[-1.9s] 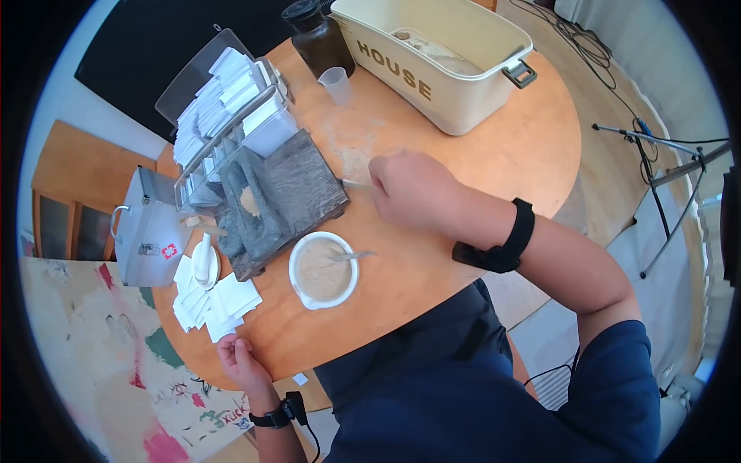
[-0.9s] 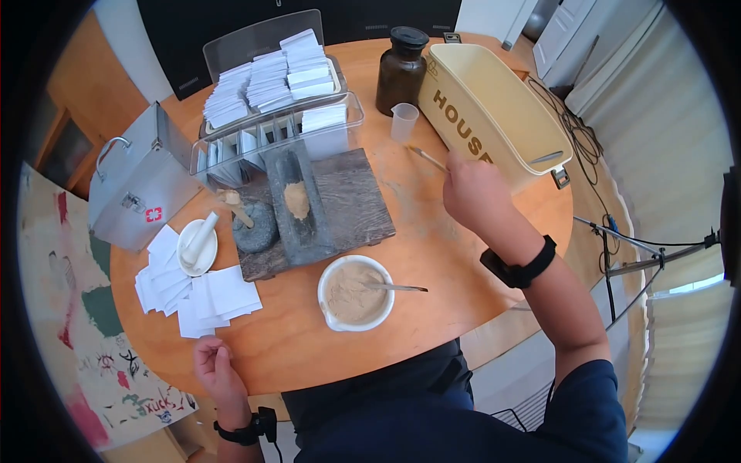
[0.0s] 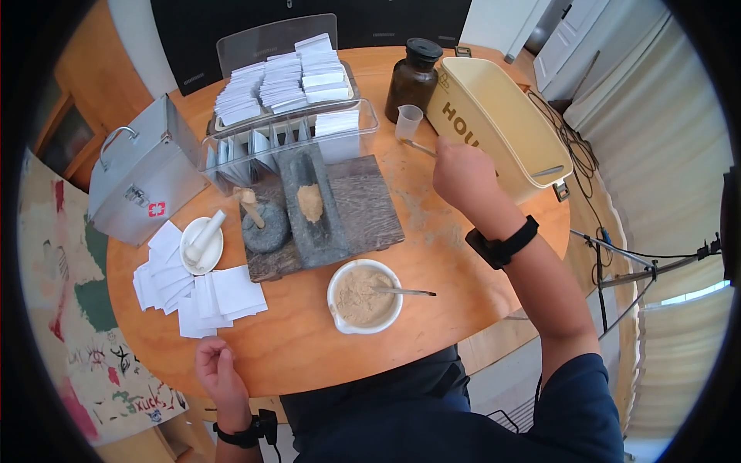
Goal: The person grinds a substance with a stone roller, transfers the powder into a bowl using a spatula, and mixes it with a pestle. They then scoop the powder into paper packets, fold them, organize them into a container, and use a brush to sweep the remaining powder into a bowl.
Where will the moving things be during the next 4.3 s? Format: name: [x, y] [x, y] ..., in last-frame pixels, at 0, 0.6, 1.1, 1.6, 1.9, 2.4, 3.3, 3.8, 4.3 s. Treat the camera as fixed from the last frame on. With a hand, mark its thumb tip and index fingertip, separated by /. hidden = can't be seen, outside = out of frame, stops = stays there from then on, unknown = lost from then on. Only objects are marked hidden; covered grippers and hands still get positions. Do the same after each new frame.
small paintbrush: [423, 148] [407, 166] [455, 186] [434, 193] [442, 189] [461, 177] [540, 329] [462, 312] hidden
right hand: [448, 165]/[448, 159] [442, 171]/[438, 164] [473, 206]/[479, 198] [459, 204]/[462, 199] [464, 199]/[467, 196] [485, 188]/[488, 185] [546, 331]/[546, 333] [463, 315]/[464, 316] [448, 306]/[448, 300]

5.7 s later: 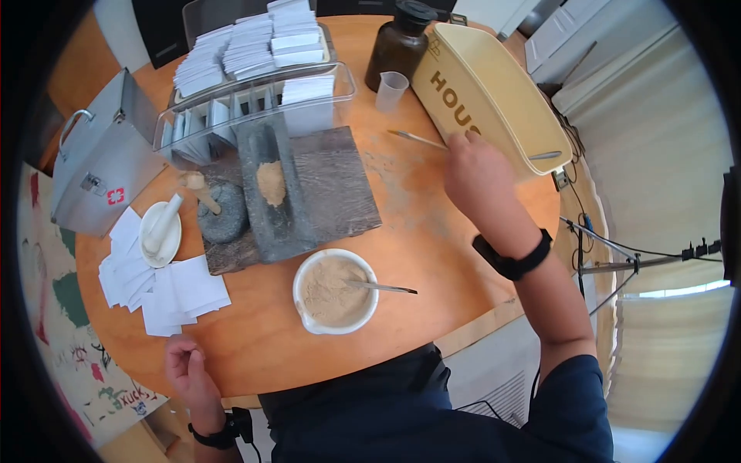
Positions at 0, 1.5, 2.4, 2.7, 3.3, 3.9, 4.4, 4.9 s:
small paintbrush: [423, 140] [413, 118] [459, 172] [459, 180] [467, 189] [436, 154] [441, 160] [443, 151]
right hand: [455, 160]/[456, 156] [443, 145]/[441, 144] [478, 194]/[482, 197] [482, 203]/[485, 205] [484, 214]/[487, 218] [465, 182]/[463, 180] stops

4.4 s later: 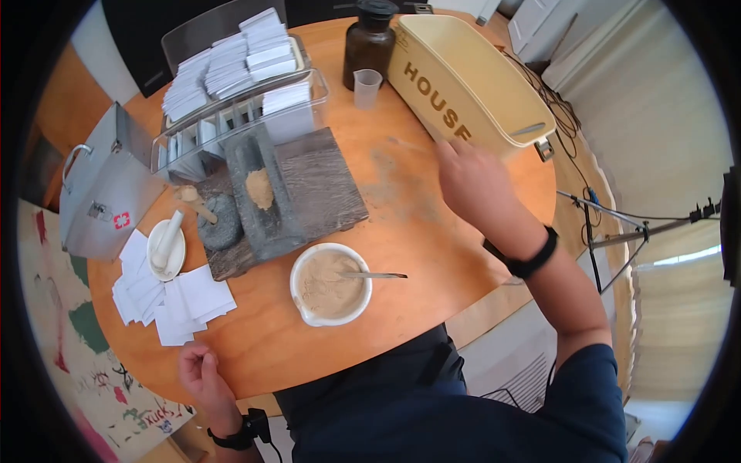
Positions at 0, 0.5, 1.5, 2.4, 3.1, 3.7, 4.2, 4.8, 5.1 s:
small paintbrush: [419, 146] [422, 137] [362, 104] [434, 147] [427, 158] [465, 178] [463, 189] [450, 163] [449, 178]
left hand: [208, 354]/[204, 351] [208, 354]/[204, 350] [207, 355]/[203, 353] [208, 357]/[203, 355] [206, 358]/[201, 355] [210, 356]/[203, 346] [285, 350]/[264, 304] [311, 320]/[292, 271] [314, 313]/[296, 266]
right hand: [448, 166]/[445, 163] [450, 164]/[447, 160] [391, 114]/[389, 112] [456, 159]/[455, 159] [457, 171]/[455, 172] [484, 194]/[483, 189] [488, 205]/[487, 200] [469, 185]/[473, 189] [472, 198]/[472, 198]

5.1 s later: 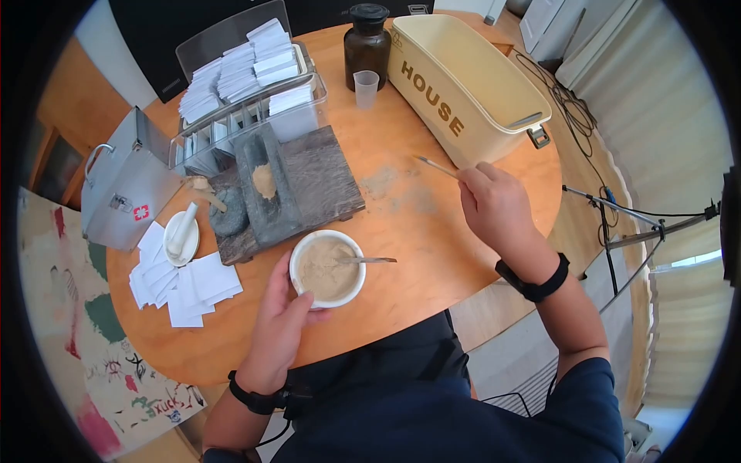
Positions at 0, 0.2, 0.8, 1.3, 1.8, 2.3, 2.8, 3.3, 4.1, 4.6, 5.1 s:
small paintbrush: [441, 168] [394, 169] [392, 234] [390, 213] [379, 204] [375, 206] [394, 212] [399, 211] [415, 212] [426, 218] [424, 218]
white mortar bowl of powder: [328, 269] [327, 270] [308, 294] [311, 300] [312, 297] [308, 295] [307, 287] [289, 282] stops
left hand: [310, 295]/[297, 252] [309, 297]/[300, 252] [289, 322]/[278, 273] [290, 325]/[279, 278] [290, 322]/[281, 275] [292, 319]/[281, 272] [286, 313]/[274, 269] [275, 308]/[264, 265] [191, 260]/[163, 228] [200, 253]/[172, 209] [188, 232]/[180, 219]
right hand: [465, 187]/[465, 187] [430, 180]/[426, 177] [419, 246]/[421, 246] [410, 235]/[410, 231] [399, 220]/[401, 219] [397, 213]/[399, 210] [424, 228]/[426, 226] [433, 230]/[434, 227] [452, 231]/[453, 228] [462, 238]/[462, 234] [459, 238]/[460, 236]

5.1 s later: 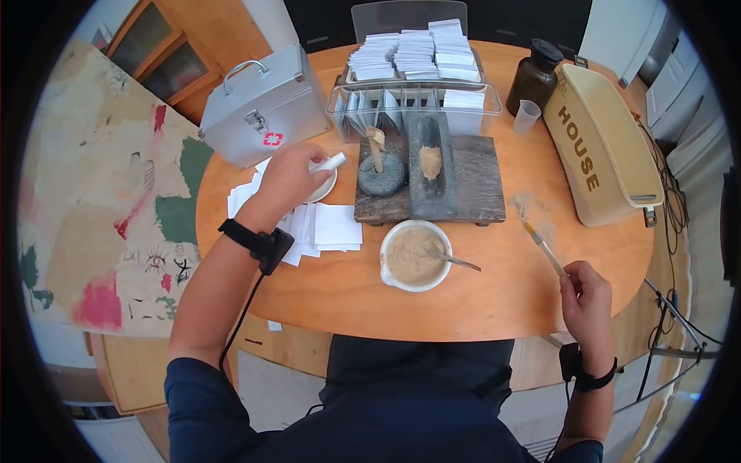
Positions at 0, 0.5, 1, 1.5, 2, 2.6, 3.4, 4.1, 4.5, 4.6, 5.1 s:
small paintbrush: [546, 250] [550, 254] [564, 259] [568, 260] [566, 262] [567, 261] [570, 233] [548, 200] [568, 203] [576, 200] [572, 195]
white ceramic pestle: [326, 164] [304, 140] [418, 118] [424, 130] [426, 131] [434, 182] [430, 192] stops
small white dish: [321, 184] [321, 184] [321, 184] [321, 184] [321, 184] [321, 184] [316, 176] [304, 168] [309, 246] [342, 288] [474, 351]
left hand: [326, 176]/[321, 160] [311, 137]/[308, 118] [429, 97]/[423, 81] [436, 109]/[423, 99] [430, 111]/[425, 103] [420, 229]/[432, 216] [320, 199]/[301, 152] [309, 190]/[294, 141] [309, 281]/[303, 207] [335, 324]/[343, 248] [458, 382]/[493, 328]
right hand: [567, 279]/[569, 277] [570, 283]/[573, 281] [583, 290]/[585, 289] [586, 290]/[587, 290] [584, 292]/[586, 292] [584, 294]/[587, 293] [588, 262]/[592, 262] [572, 216]/[572, 214] [581, 226]/[583, 224] [584, 224]/[586, 222] [577, 218]/[578, 217]

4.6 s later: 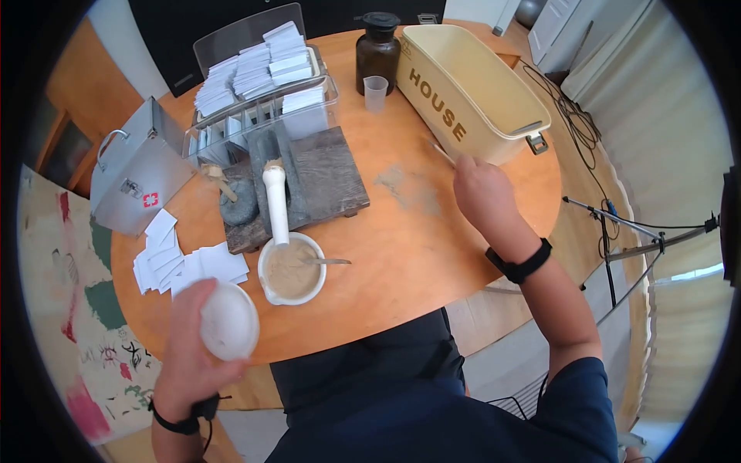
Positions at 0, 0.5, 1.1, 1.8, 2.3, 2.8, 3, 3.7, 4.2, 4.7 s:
small paintbrush: [446, 155] [439, 152] [441, 169] [440, 154] [454, 181] [473, 193] [466, 199] [454, 167] [429, 176] [412, 187]
small white dish: [228, 323] [366, 348] [373, 313] [360, 303] [351, 296] [357, 292] [370, 287] [391, 278] stops
left hand: [240, 357]/[213, 287] [378, 376]/[383, 315] [392, 343]/[387, 285] unknown
right hand: [463, 176]/[463, 173] [452, 172]/[452, 172] [459, 191]/[465, 192] [450, 180]/[453, 181] [467, 194]/[470, 196] [488, 210]/[488, 205] [490, 216]/[491, 212] [474, 189]/[476, 187] [458, 186]/[460, 186] [436, 200]/[436, 198]

